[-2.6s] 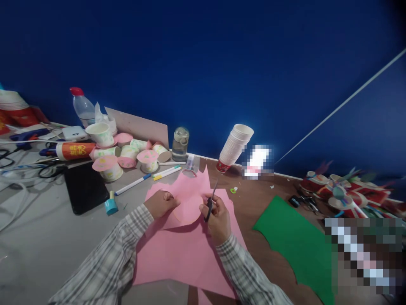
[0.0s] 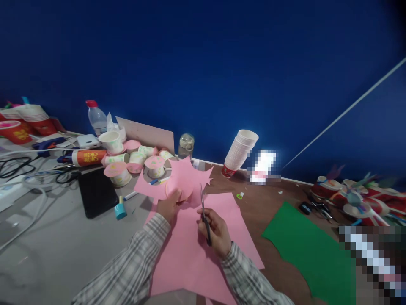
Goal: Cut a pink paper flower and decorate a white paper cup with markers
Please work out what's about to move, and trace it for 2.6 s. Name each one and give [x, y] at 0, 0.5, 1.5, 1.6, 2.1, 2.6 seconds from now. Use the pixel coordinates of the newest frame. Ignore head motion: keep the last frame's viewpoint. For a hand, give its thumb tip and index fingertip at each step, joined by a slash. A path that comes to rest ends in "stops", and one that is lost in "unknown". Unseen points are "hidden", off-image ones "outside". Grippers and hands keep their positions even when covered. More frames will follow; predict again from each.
left hand: [179, 188]/[184, 196] [180, 189]/[180, 192] [180, 188]/[179, 187] [180, 188]/[179, 188] [179, 188]/[179, 189] [184, 192]/[183, 195]

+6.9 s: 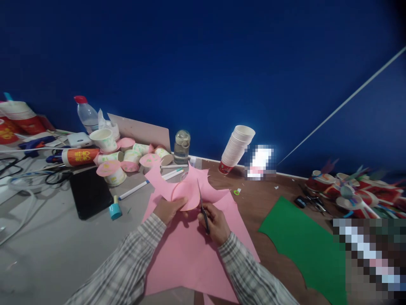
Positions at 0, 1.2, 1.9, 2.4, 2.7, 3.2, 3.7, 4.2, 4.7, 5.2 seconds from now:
pink paper cutout piece: [186, 192] [185, 194] [185, 193] [184, 193] [184, 193] [184, 194] [184, 196] [184, 200] [183, 204] [182, 205]
left hand: [186, 199]/[186, 209] [186, 200]/[184, 207] [186, 199]/[185, 212] [185, 199]/[184, 210] [185, 198]/[184, 208] [185, 200]/[183, 207] [187, 202]/[184, 211] [187, 206]/[184, 211] [184, 208]/[183, 212] unknown

